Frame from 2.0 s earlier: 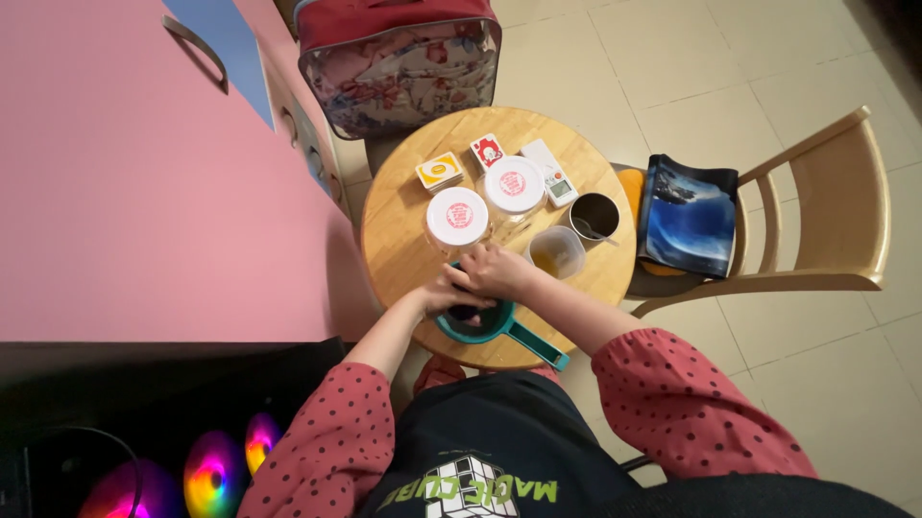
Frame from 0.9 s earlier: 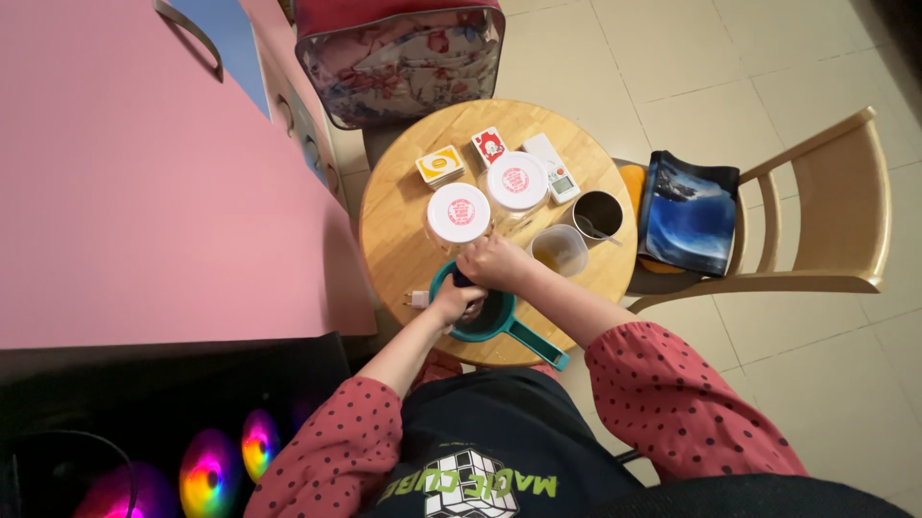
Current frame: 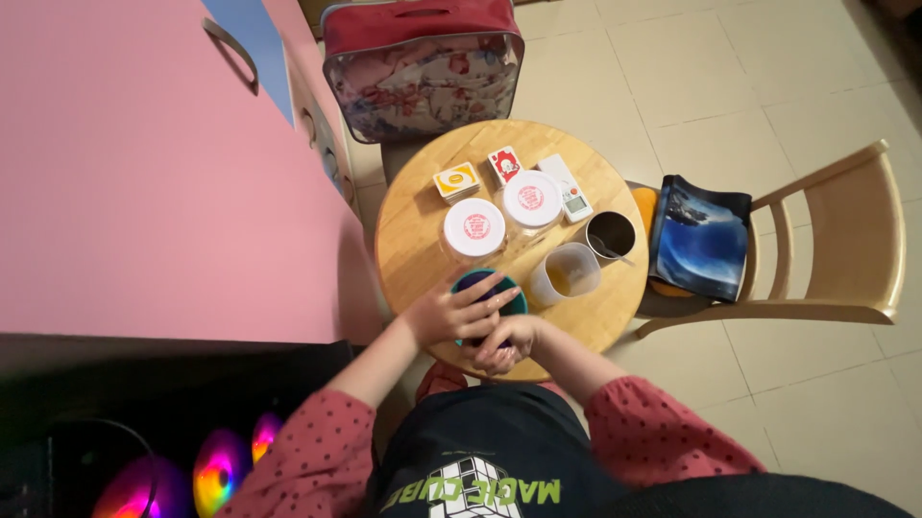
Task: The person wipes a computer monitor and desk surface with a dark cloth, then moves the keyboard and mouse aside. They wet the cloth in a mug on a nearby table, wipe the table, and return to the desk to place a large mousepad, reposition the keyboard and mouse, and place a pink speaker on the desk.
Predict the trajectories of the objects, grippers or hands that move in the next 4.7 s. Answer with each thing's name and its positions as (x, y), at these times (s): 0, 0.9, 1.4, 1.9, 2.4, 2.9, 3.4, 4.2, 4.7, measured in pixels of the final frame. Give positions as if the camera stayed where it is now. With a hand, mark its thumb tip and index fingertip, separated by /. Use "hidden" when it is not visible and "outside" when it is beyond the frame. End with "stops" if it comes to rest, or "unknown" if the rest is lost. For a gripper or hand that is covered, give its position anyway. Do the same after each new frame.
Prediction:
purple cloth: (483, 305) (475, 288) (475, 292) (474, 284) (470, 286) (477, 281) (393, 327) (383, 423) (378, 407)
teal long-handled mug: (490, 302) (490, 302) (490, 302) (490, 302) (490, 302) (490, 302) (487, 310) (429, 288) (386, 217)
left hand: (488, 311)/(505, 309) (493, 300)/(485, 280) (497, 301)/(487, 303) (496, 297)/(474, 306) (480, 306)/(474, 289) (438, 288)/(436, 274) (372, 336)/(356, 335) (361, 445)/(344, 443) (368, 417)/(352, 419)
right hand: (475, 358)/(499, 351) (477, 261)/(478, 266) (468, 266)/(476, 267) (467, 253)/(477, 258) (479, 264)/(477, 264) (501, 296)/(495, 314) (520, 357)/(531, 340) (490, 324)/(499, 318) (421, 269)/(430, 267)

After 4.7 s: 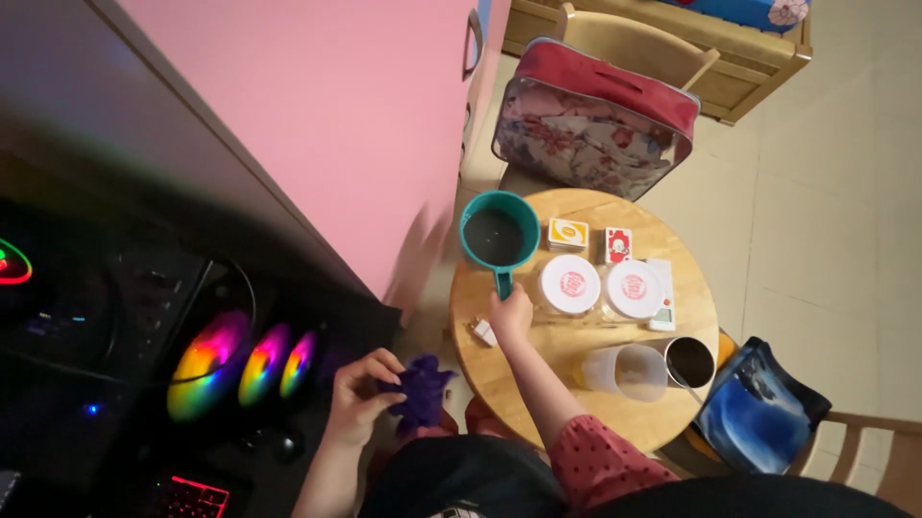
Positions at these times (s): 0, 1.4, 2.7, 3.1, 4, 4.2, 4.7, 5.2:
purple cloth: (419, 391) (468, 357) (560, 421) (540, 402) (508, 370) (490, 339) (531, 386) (543, 356)
teal long-handled mug: (498, 233) (521, 227) stops
white USB charger: (484, 332) (484, 332) (484, 332) (484, 332) (453, 349) (437, 369) (440, 412) (448, 400)
left hand: (407, 394)/(393, 387) (467, 362)/(465, 339) (479, 424)/(507, 423) (466, 406)/(487, 392) (460, 364)/(450, 341) (442, 387)/(432, 367) (450, 427)/(439, 404) (453, 417)/(441, 389)
right hand: (497, 292)/(504, 295) (490, 307)/(514, 300) (607, 436)/(597, 416) (565, 465)/(558, 435) (512, 376)/(514, 355) (483, 342)/(490, 313) (499, 394)/(503, 361) (522, 358)/(553, 325)

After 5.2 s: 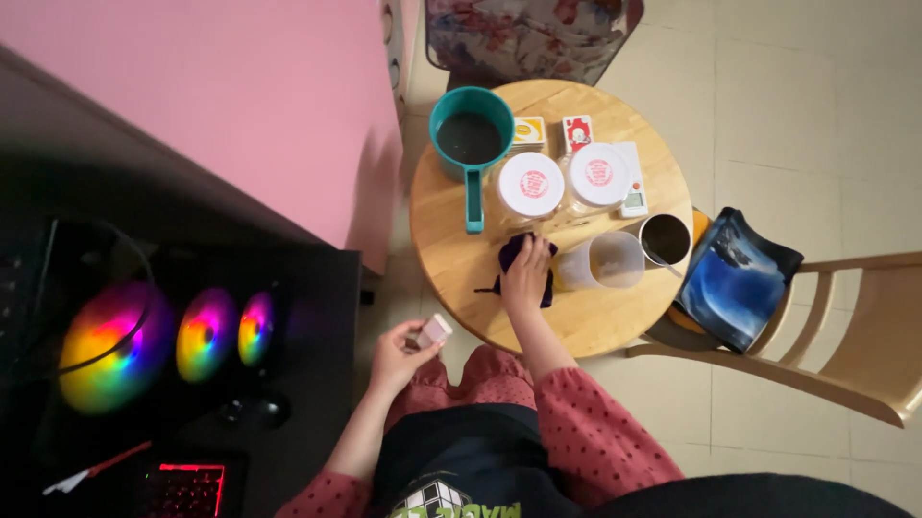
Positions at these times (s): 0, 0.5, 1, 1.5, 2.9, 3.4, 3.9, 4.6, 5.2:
purple cloth: (524, 269) (527, 323) (524, 266) (507, 358) (600, 368) (649, 356) (641, 339) (525, 278) (569, 331)
white USB charger: (432, 332) (433, 300) (442, 307) (443, 310) (683, 161) (639, 177) (660, 167) stops
left hand: (441, 348)/(424, 323) (445, 318)/(437, 290) (436, 308)/(448, 298) (449, 322)/(449, 299) (674, 162)/(676, 163) (636, 171)/(641, 171) (696, 179)/(703, 152) (460, 407)/(461, 403) (465, 395)/(466, 394)
right hand: (504, 275)/(528, 235) (510, 348)/(503, 306) (507, 278)/(510, 237) (494, 364)/(480, 344) (594, 379)/(593, 351) (637, 370)/(630, 347) (635, 343)/(639, 335) (504, 282)/(497, 252) (547, 346)/(533, 318)

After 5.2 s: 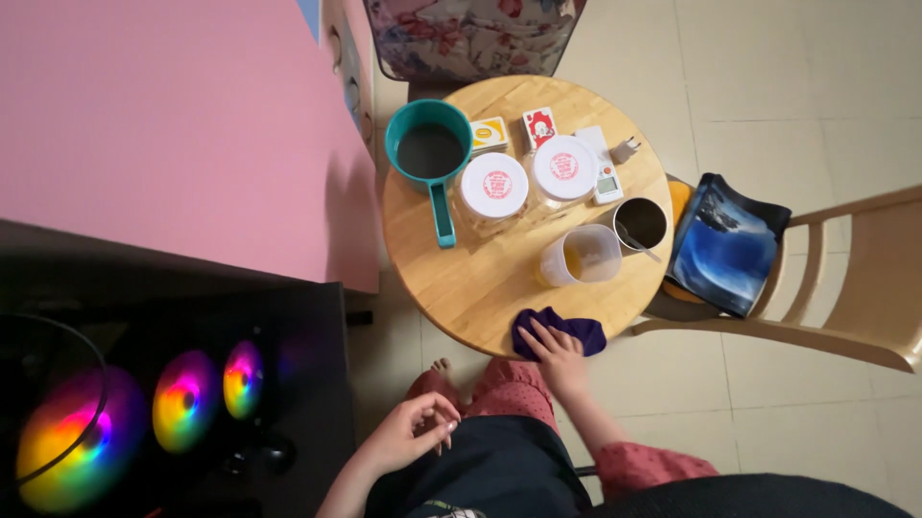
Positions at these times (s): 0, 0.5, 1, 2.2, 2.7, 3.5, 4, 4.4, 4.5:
purple cloth: (558, 334) (499, 290) (626, 314) (504, 270) stops
large blue and black mousepad: (728, 245) (728, 245) (728, 245) (728, 245) (713, 256) outside outside (522, 492) outside
left hand: (453, 423)/(455, 421) (450, 422)/(453, 420) (469, 376)/(473, 370) (473, 294)/(442, 256) unknown
right hand: (539, 351)/(519, 325) (481, 300)/(465, 275) (614, 331)/(611, 302) (679, 360)/(670, 351) (716, 297)/(741, 305) outside outside/(896, 249) unknown

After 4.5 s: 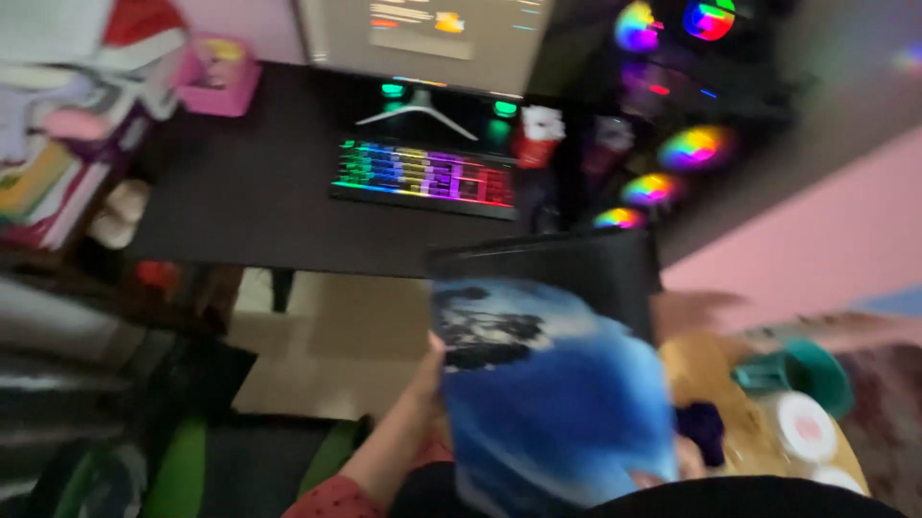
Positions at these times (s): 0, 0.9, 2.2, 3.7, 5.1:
large blue and black mousepad: (550, 374) (308, 266) (242, 198) (407, 161) (321, 120)
rainbow backlit keyboard: (426, 177) (426, 184) (407, 138) (399, 127) (399, 127)
left hand: (450, 344)/(476, 336) (270, 299)/(272, 307) (216, 211)/(222, 217) (376, 143)/(384, 142) (237, 206)/(185, 150)
right hand: (614, 514)/(630, 513) (450, 212)/(452, 202) (386, 109)/(389, 119) (441, 193)/(438, 189) (363, 61)/(360, 57)

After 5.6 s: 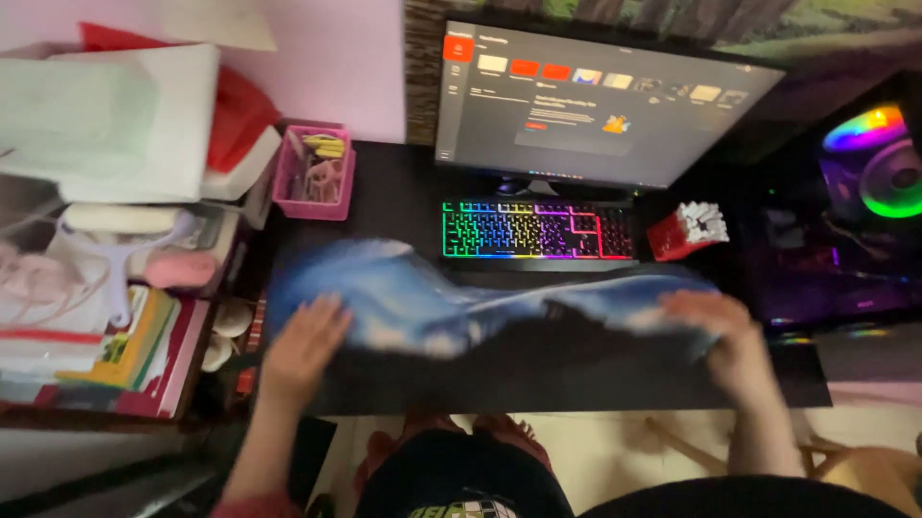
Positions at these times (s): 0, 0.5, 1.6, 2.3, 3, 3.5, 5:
large blue and black mousepad: (497, 314) (447, 352) (454, 343) (460, 354) (460, 354) (468, 345) (463, 332)
left hand: (328, 332)/(348, 316) (347, 414)/(387, 377) (433, 423)/(417, 358) (431, 240)/(424, 240) (422, 237)/(411, 231) (388, 283)/(379, 275) (425, 213)/(414, 206)
right hand: (692, 325)/(667, 312) (636, 404)/(609, 379) (648, 360)/(663, 360) (628, 263)/(643, 258) (642, 270)/(647, 253) (635, 308)/(657, 310) (618, 227)/(625, 213)

